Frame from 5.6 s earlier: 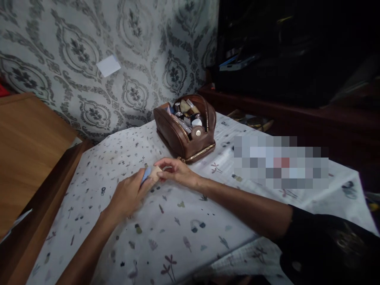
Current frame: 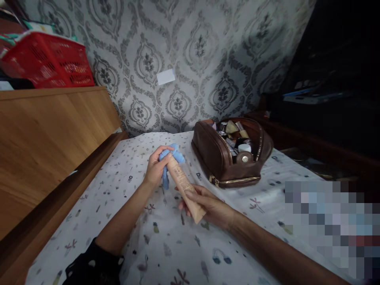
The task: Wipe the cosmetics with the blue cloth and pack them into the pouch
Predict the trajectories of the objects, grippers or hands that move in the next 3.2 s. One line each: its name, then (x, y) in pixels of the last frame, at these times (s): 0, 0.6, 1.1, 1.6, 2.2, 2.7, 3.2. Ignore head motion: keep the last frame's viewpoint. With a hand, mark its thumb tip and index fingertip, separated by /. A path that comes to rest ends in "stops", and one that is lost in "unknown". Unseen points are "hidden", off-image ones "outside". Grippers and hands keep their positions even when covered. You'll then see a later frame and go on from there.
beige cosmetic tube: (185, 188) (187, 186) (197, 188) (189, 193) (188, 194) (190, 193) (190, 180)
blue cloth: (168, 161) (166, 163) (166, 169) (162, 176) (164, 171) (169, 175) (183, 179)
left hand: (173, 153)/(173, 151) (158, 143)/(166, 146) (171, 159)/(177, 150) (177, 159)/(174, 160) (174, 155)/(172, 157) (163, 148)/(174, 154) (183, 159)/(195, 170)
right hand: (185, 191)/(177, 190) (189, 197)/(176, 187) (201, 184)/(178, 186) (185, 190)/(181, 190) (185, 190)/(178, 188) (190, 183)/(177, 193) (194, 174)/(185, 178)

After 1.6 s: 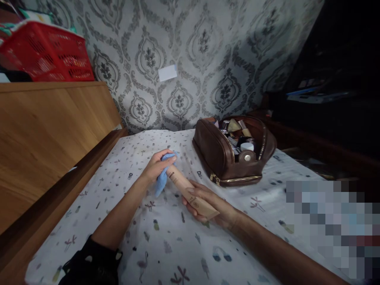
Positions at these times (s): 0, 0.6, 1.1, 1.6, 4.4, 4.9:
beige cosmetic tube: (190, 192) (189, 193) (191, 191) (191, 178) (174, 152) (190, 148)
blue cloth: (163, 174) (165, 169) (170, 173) (184, 177) (169, 186) hidden
left hand: (179, 157)/(175, 158) (176, 153)/(173, 155) (164, 145)/(175, 152) (185, 157)/(197, 168) (164, 152)/(161, 156) unknown
right hand: (186, 188)/(182, 188) (187, 188)/(179, 186) (191, 181)/(178, 191) (196, 172)/(186, 176) (195, 181)/(190, 172) (191, 181)/(192, 165)

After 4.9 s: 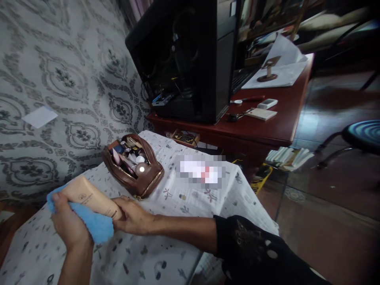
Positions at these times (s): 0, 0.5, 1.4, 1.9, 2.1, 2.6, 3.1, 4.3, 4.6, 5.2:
beige cosmetic tube: (93, 199) (107, 179) (126, 144) (121, 152) (122, 153) (121, 156) (124, 157) (124, 158) (124, 158) (131, 158)
right hand: (109, 228)/(104, 212) (112, 205)/(111, 185) (132, 149)/(134, 140) (124, 154)/(129, 150) (125, 156)/(130, 151) (122, 163)/(129, 157) (123, 157)/(126, 156) (140, 169)/(146, 173) (140, 166)/(147, 171) (112, 151)/(110, 154)

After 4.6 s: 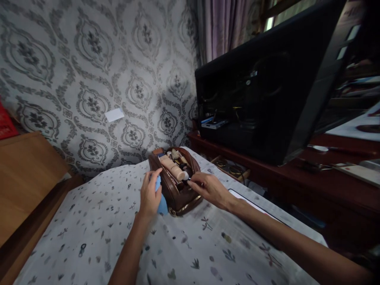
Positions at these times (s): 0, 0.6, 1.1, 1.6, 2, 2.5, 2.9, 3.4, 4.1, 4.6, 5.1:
beige cosmetic tube: (172, 167) (175, 170) (175, 168) (175, 168) (181, 166) (173, 162) (170, 160) (174, 166) stops
blue cloth: (160, 196) (162, 196) (162, 194) (163, 193) (164, 193) (164, 194) (164, 193) (166, 196) (167, 198) (161, 183) (162, 180)
left hand: (157, 185)/(162, 169) (159, 174)/(162, 167) (159, 172)/(162, 167) (160, 172)/(162, 167) (160, 172)/(161, 165) (159, 172)/(162, 164) (159, 172)/(162, 164) (158, 170)/(160, 163) (159, 171)/(160, 164) (167, 158)/(173, 153) (171, 156)/(178, 152)
right hand: (188, 181)/(192, 190) (161, 157)/(158, 158) (159, 156)/(158, 158) (159, 158)/(159, 159) (165, 159)/(165, 160) (174, 167)/(170, 161) (170, 163)/(168, 159) (179, 152)/(180, 147) (175, 159)/(176, 155) (182, 159)/(180, 160) (186, 155)/(184, 163)

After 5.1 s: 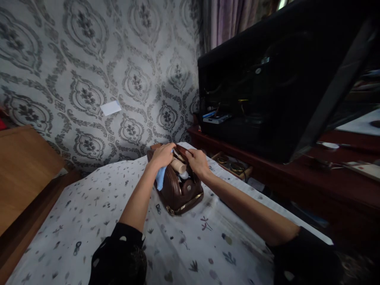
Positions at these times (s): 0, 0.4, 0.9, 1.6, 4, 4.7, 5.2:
beige cosmetic tube: (176, 165) (177, 165) hidden hidden (168, 160) (168, 160) hidden
blue cloth: (160, 177) (160, 177) (160, 177) (160, 178) (133, 203) stops
brown leather cosmetic pouch: (178, 180) (178, 180) (176, 181) (175, 181) (172, 175) (175, 179) (178, 181)
left hand: (170, 152)/(177, 148) (169, 153)/(175, 151) (168, 153)/(175, 150) (166, 152)/(174, 148) (153, 143)/(150, 138) (162, 142)/(161, 137) (162, 153)/(170, 143)
right hand: (186, 152)/(184, 159) (186, 151)/(183, 158) (171, 159)/(178, 158) (172, 166)/(172, 160) stops

